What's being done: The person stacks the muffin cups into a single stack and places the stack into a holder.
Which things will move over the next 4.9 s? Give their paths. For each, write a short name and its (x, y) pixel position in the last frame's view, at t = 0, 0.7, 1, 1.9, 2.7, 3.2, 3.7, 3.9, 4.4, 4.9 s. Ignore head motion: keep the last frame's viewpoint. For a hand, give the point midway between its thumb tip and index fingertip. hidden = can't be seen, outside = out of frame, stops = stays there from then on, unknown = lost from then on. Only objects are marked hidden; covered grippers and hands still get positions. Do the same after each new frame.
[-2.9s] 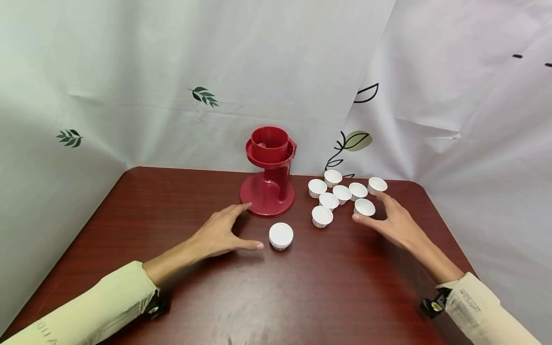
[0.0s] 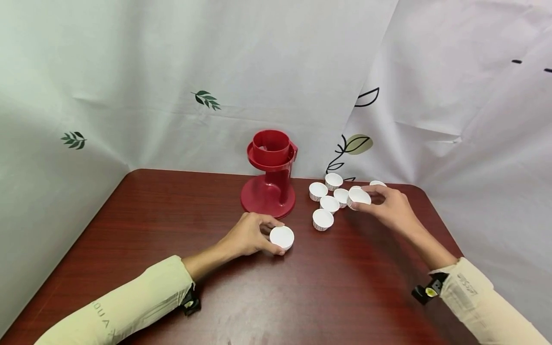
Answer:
white paper muffin cup: (359, 197) (334, 195) (324, 198) (305, 209) (285, 227) (284, 232) stops
right hand: (354, 198) (329, 196) (320, 198) (300, 210) (278, 229) (277, 234) stops

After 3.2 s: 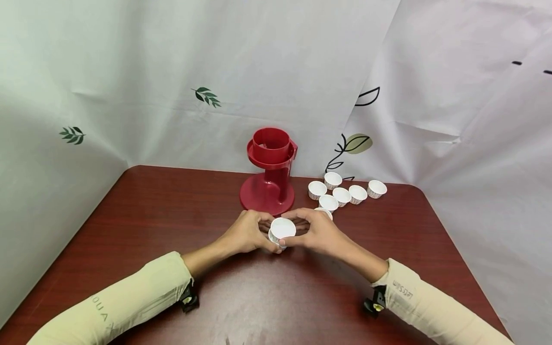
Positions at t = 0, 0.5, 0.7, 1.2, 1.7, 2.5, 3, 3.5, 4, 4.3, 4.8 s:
white paper muffin cup: (323, 214) (323, 214) (323, 214) (323, 214) (323, 214) (323, 214) (323, 214) (323, 219) (323, 220) (322, 221) (316, 226)
right hand: (276, 233) (274, 237) (274, 237) (275, 238) (275, 237) (293, 225) (313, 220) (322, 220) (314, 221) (314, 221) (307, 225)

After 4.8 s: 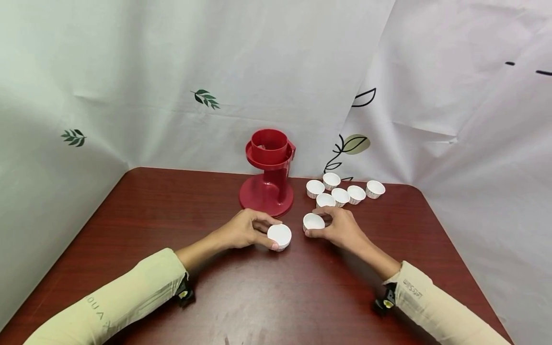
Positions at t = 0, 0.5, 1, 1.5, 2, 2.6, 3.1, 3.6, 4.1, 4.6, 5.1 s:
white paper muffin cup: (313, 224) (302, 218) (287, 222) (282, 229) (280, 232) stops
right hand: (306, 225) (293, 220) (277, 225) (273, 231) (272, 234) (274, 236) (275, 236) (274, 236) (274, 236) (288, 228) (312, 218)

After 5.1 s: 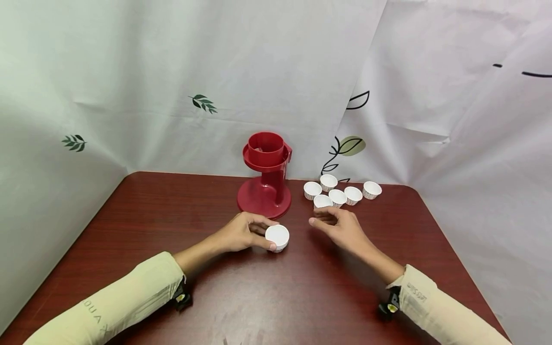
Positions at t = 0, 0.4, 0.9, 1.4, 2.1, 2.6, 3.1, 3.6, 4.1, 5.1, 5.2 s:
white paper muffin cup: (323, 202) (323, 202) (323, 204) (323, 205) (321, 205) (316, 209) (301, 212) (286, 223) (280, 231) (278, 236) (278, 236)
right hand: (309, 218) (324, 213) (326, 210) (320, 209) (316, 208) (310, 209) (297, 215) (280, 226) (273, 232) (274, 238) (274, 238)

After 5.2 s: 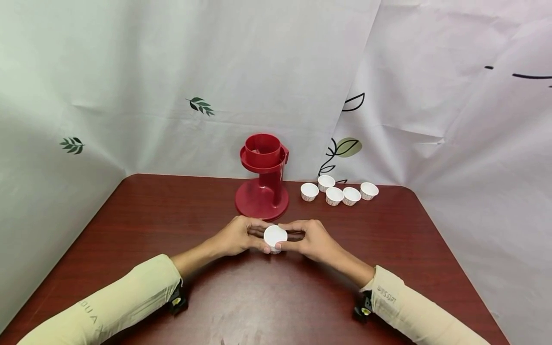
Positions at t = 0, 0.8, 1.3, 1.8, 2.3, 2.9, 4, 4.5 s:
white paper muffin cup: (275, 242) (275, 241) (278, 239) (281, 230) stops
white paper muffin cup: (275, 237) (275, 236) (278, 234) (281, 226) stops
left hand: (270, 242) (270, 243) (273, 239) (276, 229) stops
right hand: (271, 239) (272, 238) (275, 235) (278, 227) (301, 207) (348, 185) (369, 188) (367, 192)

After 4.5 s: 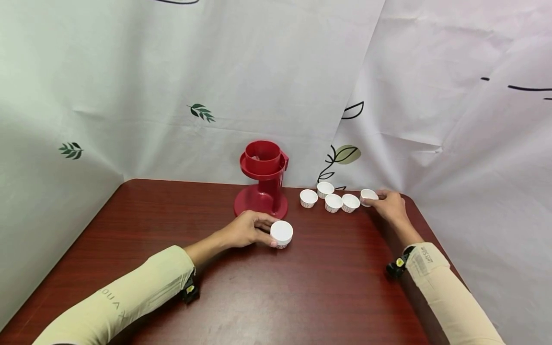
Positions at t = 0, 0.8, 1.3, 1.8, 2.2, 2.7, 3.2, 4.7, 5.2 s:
white paper muffin cup: (369, 197) (370, 188) (353, 188) (337, 192) (324, 198) (310, 207) (300, 213) (281, 231) (282, 231)
right hand: (366, 198) (367, 188) (351, 187) (332, 193) (320, 198) (306, 207) (294, 214) (276, 232) (277, 233)

